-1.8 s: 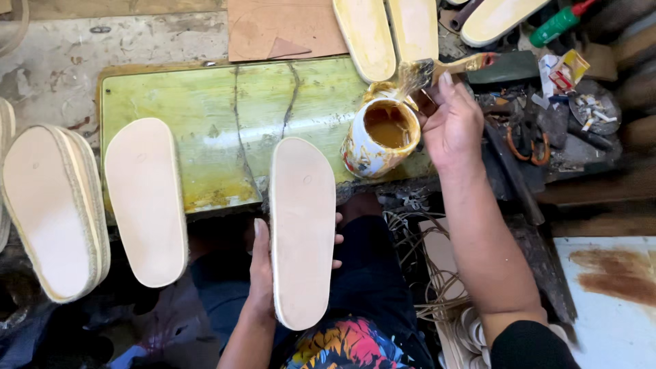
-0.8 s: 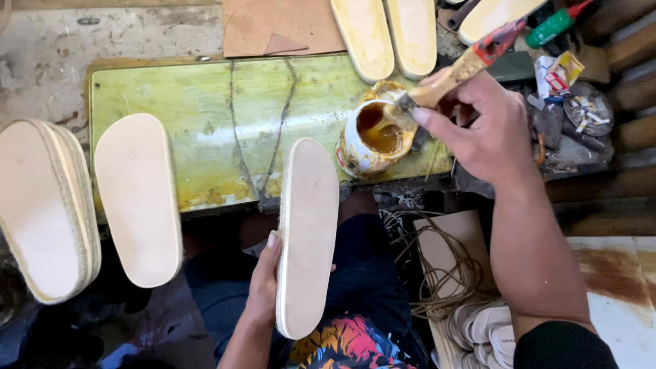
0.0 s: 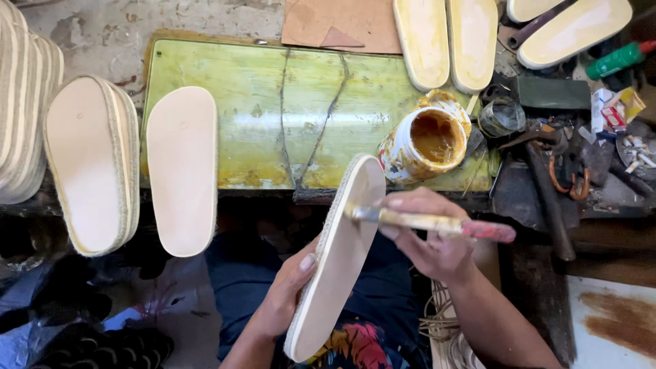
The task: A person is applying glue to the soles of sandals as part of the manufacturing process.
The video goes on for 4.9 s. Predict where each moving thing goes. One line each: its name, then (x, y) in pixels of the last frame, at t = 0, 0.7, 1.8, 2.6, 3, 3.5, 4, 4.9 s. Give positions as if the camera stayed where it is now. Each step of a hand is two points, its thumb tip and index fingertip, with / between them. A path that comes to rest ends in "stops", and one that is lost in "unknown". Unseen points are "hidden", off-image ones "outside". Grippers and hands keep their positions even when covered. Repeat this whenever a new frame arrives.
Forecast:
beige sandal sole with braided edge: (336, 256) (323, 245) (329, 252) (324, 255) (318, 253) (318, 253) (319, 255) (328, 244)
wooden glue brush with red tip: (428, 222) (513, 128) (423, 207) (419, 228) (400, 264) (418, 210) (421, 208) (419, 225)
left hand: (311, 254)/(343, 226) (293, 244)/(321, 221) (305, 259)/(334, 225) (304, 266)/(327, 226) (300, 264)/(323, 224) (301, 269)/(323, 229) (302, 273)/(325, 232) (303, 249)/(330, 212)
right hand: (385, 228)/(395, 208) (468, 139)/(481, 119) (383, 218)/(393, 194) (375, 218)/(386, 203) (357, 260)/(363, 244) (375, 204)/(387, 188) (378, 201)/(389, 187) (377, 231)/(387, 212)

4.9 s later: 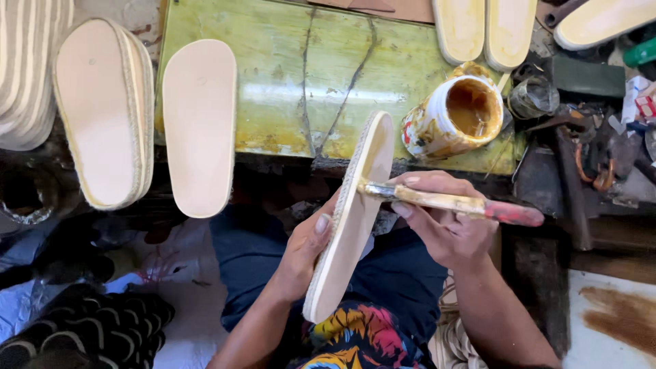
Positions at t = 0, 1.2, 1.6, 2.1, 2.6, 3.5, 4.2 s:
beige sandal sole with braided edge: (350, 216) (347, 191) (348, 183) (351, 184) (330, 171) (353, 152) (349, 157)
wooden glue brush with red tip: (449, 202) (417, 234) (414, 197) (422, 159) (549, 111) (419, 202) (424, 201)
left hand: (326, 218)/(351, 185) (322, 190)/(341, 156) (316, 183)/(343, 169) (317, 186)/(342, 167) (290, 169)/(329, 164) (319, 151)/(342, 133) (327, 164)/(336, 133)
right hand: (402, 206)/(416, 186) (376, 219)/(380, 207) (382, 189)/(387, 174) (397, 152)/(412, 131) (502, 119)/(511, 101) (370, 217)/(379, 182) (376, 191)/(386, 174)

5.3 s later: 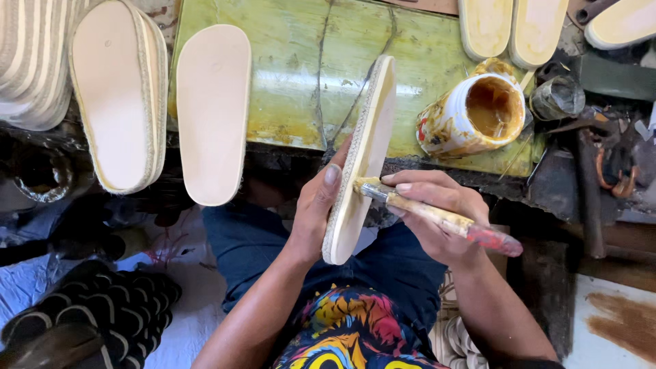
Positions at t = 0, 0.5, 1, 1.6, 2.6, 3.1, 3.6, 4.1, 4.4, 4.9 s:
beige sandal sole with braided edge: (361, 160) (356, 167) (355, 155) (360, 151) (355, 152) (355, 156) (353, 159) (346, 159) (349, 156) (346, 169)
wooden glue brush with red tip: (437, 215) (623, 161) (566, 148) (435, 209) (423, 215) (434, 214) (422, 271) (416, 281) (442, 255) (432, 244)
left hand: (333, 168)/(348, 136) (323, 178)/(347, 147) (317, 157)/(347, 143) (332, 149)/(355, 128) (330, 151)/(348, 124) (334, 157)/(350, 132) (333, 155)/(353, 137) (323, 156)/(344, 134) (321, 169)/(330, 134) (315, 199)/(334, 150)
right hand: (389, 207)/(397, 189) (559, 150)/(585, 138) (516, 178)/(523, 153) (387, 215)/(394, 193) (377, 240)/(385, 209) (383, 213)/(391, 193) (392, 270)/(370, 257) (391, 276)/(370, 264) (399, 258)/(397, 236) (374, 231)/(387, 214)

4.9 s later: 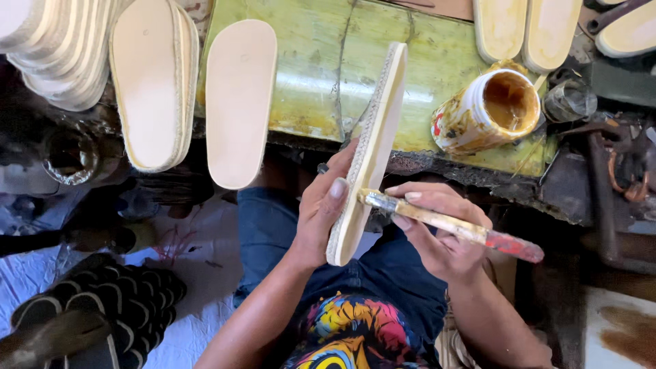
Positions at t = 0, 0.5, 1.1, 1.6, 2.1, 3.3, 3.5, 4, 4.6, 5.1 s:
beige sandal sole with braided edge: (368, 154) (358, 215) (353, 247) (369, 230) (387, 214) (391, 207) (390, 208) (387, 206) (387, 203) (386, 189)
wooden glue brush with red tip: (451, 225) (446, 245) (417, 240) (649, 142) (613, 128) (494, 232) (490, 227) (477, 208) (485, 224) (522, 93)
left hand: (339, 180)/(357, 138) (294, 220)/(353, 191) (261, 253)/(321, 220) (377, 276)/(367, 192) (397, 247)/(387, 182) (401, 253)/(387, 171) (400, 252)/(386, 170) (397, 247)/(384, 168) (396, 247)/(382, 164) (374, 175)/(379, 140)
right hand: (394, 214)/(408, 196) (418, 271)/(417, 246) (410, 254)/(405, 237) (569, 131)/(600, 117) (558, 152)/(566, 134) (454, 232)/(450, 219) (442, 223)/(446, 211) (430, 217)/(440, 195) (444, 225)/(442, 209) (506, 109)/(512, 99)

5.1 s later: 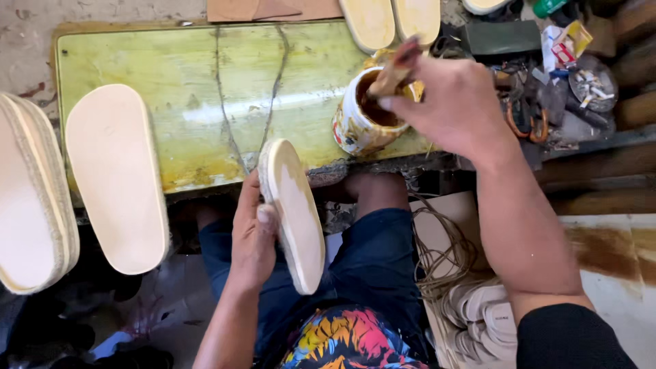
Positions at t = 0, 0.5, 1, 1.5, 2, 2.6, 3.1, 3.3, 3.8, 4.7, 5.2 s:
beige sandal sole with braided edge: (292, 215) (314, 221) (312, 230) (308, 234) (303, 229) (303, 230) (297, 228) (295, 227) (273, 206) (270, 194) (287, 196)
wooden glue brush with red tip: (393, 77) (430, 180) (409, 168) (396, 192) (380, 243) (377, 254) (365, 187) (350, 223) (369, 230) (514, 101) (411, 72)
left hand: (264, 212)/(275, 163) (288, 187)/(312, 159) (294, 189)/(313, 163) (291, 185)/(313, 161) (286, 176)/(309, 153) (281, 174)/(308, 155) (270, 176)/(300, 161) (266, 174)/(300, 163) (210, 152)/(284, 149) (216, 195)/(280, 176) (241, 201)/(301, 190)
right hand: (384, 96)/(386, 85) (400, 219)/(391, 191) (361, 173)/(375, 151) (349, 200)/(351, 185) (344, 243)/(337, 237) (340, 240)/(336, 237) (335, 199)/(339, 175) (321, 238)/(312, 225) (352, 257)/(347, 235) (447, 103)/(467, 85) (400, 97)/(400, 76)

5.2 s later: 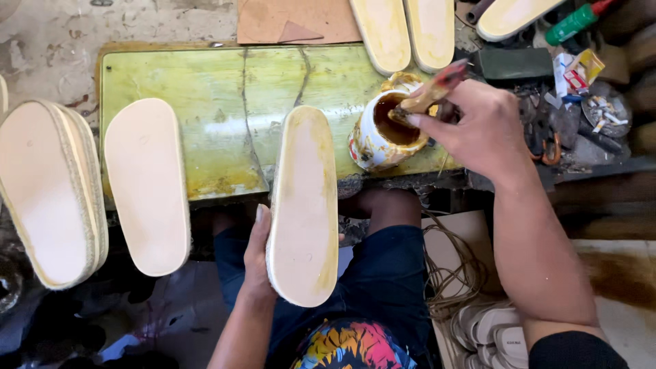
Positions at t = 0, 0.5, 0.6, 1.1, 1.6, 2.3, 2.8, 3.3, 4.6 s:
beige sandal sole with braided edge: (303, 206) (307, 199) (311, 198) (296, 194) (304, 192) (311, 190) (304, 191) (309, 198) (318, 176)
wooden glue brush with red tip: (427, 94) (441, 166) (420, 145) (420, 168) (482, 86) (373, 211) (374, 264) (405, 161) (396, 168)
left hand: (260, 209)/(316, 201) (263, 211)/(318, 197) (281, 216)/(313, 191) (255, 218)/(292, 185) (260, 206)/(313, 196) (282, 208)/(296, 168) (281, 215)/(299, 175) (289, 231)/(303, 184) (289, 198)/(304, 159)
right hand: (415, 117)/(417, 98) (421, 204)/(418, 179) (384, 175)/(389, 148) (371, 191)/(382, 164) (444, 114)/(447, 94) (336, 236)/(340, 205) (334, 267)/(337, 250) (363, 162)/(379, 146) (352, 184)/(362, 156)

